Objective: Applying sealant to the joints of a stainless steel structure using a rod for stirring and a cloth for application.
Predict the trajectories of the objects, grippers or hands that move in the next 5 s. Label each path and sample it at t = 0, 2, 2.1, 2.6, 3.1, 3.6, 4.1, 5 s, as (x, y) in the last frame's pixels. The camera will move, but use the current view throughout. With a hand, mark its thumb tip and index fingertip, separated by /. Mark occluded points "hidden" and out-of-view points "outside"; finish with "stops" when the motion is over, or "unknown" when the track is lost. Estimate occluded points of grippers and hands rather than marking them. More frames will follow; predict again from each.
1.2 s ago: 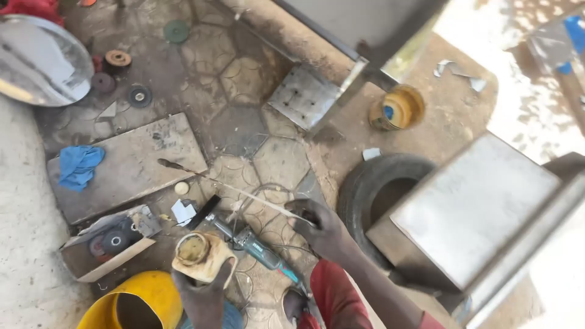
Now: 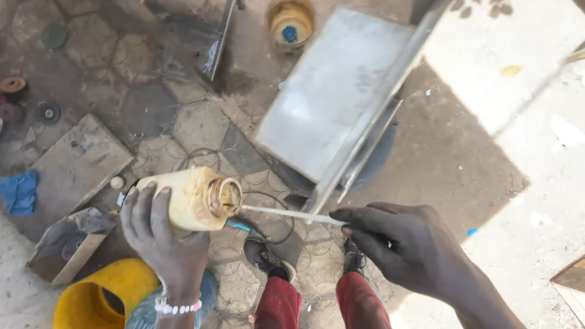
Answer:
stained cream plastic jar: (190, 198) outside outside outside outside outside outside outside
thin rod with cloth-wrapped tip: (279, 212) outside outside outside outside outside outside outside
left hand: (204, 203)/(165, 194) outside outside outside outside outside outside outside
right hand: (353, 232)/(334, 211) outside outside outside outside outside outside outside

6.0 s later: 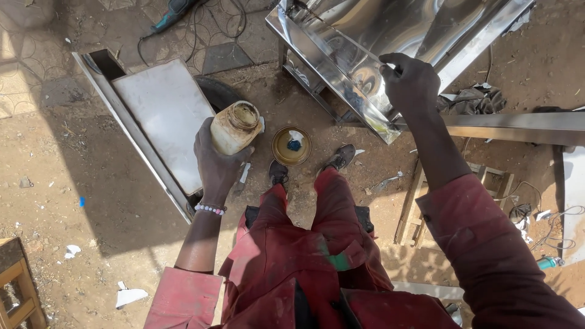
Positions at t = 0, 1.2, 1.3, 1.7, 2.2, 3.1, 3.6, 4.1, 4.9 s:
stained cream plastic jar: (235, 128) (242, 132) (242, 132) (240, 130) (237, 129) (241, 135) stops
thin rod with cloth-wrapped tip: (340, 34) (333, 53) (332, 55) (331, 55) (329, 51) (326, 60) (319, 63) (328, 56) (340, 38)
left hand: (252, 149)/(213, 119) (261, 155)/(221, 120) (261, 155)/(221, 120) (259, 153)/(219, 118) (259, 151)/(217, 116) (261, 156)/(219, 122) (265, 159)/(224, 124) (264, 157)/(223, 123) (259, 155)/(222, 122)
right hand: (385, 68)/(383, 58) (375, 89)/(372, 79) (372, 91)/(370, 83) (369, 95)/(369, 86) (367, 93)/(365, 85) (359, 108)/(359, 101) (351, 112)/(349, 104) (361, 102)/(360, 93) (391, 64)/(379, 54)

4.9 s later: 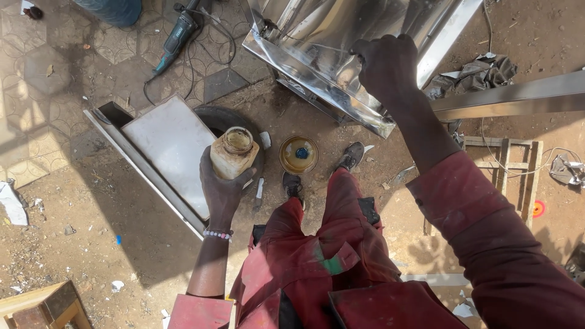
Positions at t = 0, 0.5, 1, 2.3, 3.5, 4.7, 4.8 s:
stained cream plastic jar: (233, 154) (233, 155) (236, 151) (246, 148) (243, 152) stops
thin rod with cloth-wrapped tip: (310, 44) (311, 41) (314, 46) (313, 58) (308, 63) (307, 68) (304, 71)
left hand: (253, 170)/(214, 146) (252, 170)/(215, 147) (255, 168)/(218, 145) (269, 165)/(227, 138) (262, 170)/(226, 144) stops
right hand: (365, 58)/(351, 51) (364, 50)/(351, 43) (369, 64)/(359, 55) (359, 84)/(354, 76) (354, 99)/(349, 87) (347, 107)/(342, 99) (346, 111)/(343, 104)

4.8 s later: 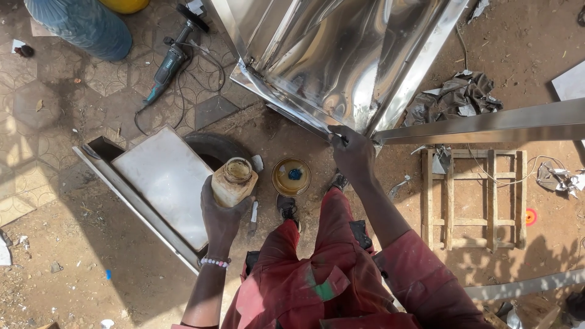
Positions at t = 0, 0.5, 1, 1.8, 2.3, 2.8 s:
stained cream plastic jar: (234, 182) (233, 181) (239, 180) (251, 181) (291, 211) (402, 235)
thin rod with cloth-wrapped tip: (291, 101) (290, 98) (292, 90) (318, 140) (339, 175) (439, 195)
left hand: (255, 199)/(216, 175) (255, 197)/(215, 175) (260, 196)/(219, 172) (271, 200)/(238, 169) (308, 233)/(278, 200) (419, 255)/(383, 222)
right hand: (334, 136)/(330, 130) (331, 132)/(328, 125) (333, 117)/(328, 110) (366, 172)/(361, 170) (402, 207)/(399, 208) (503, 237)/(494, 235)

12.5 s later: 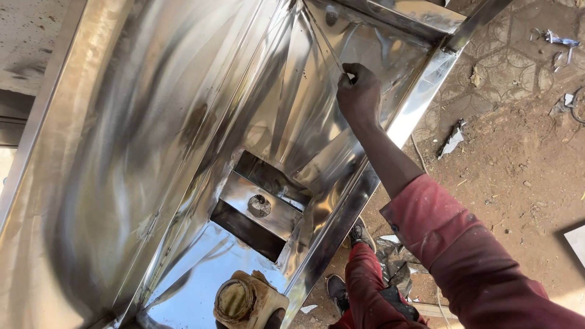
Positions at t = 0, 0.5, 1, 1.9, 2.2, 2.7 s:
stained cream plastic jar: hidden hidden (252, 324) outside outside outside
thin rod with cloth-wrapped tip: (323, 37) (319, 37) (323, 76) outside outside outside
right hand: (345, 76)/(343, 67) (346, 75)/(343, 63) (366, 137)/(364, 123) outside outside outside

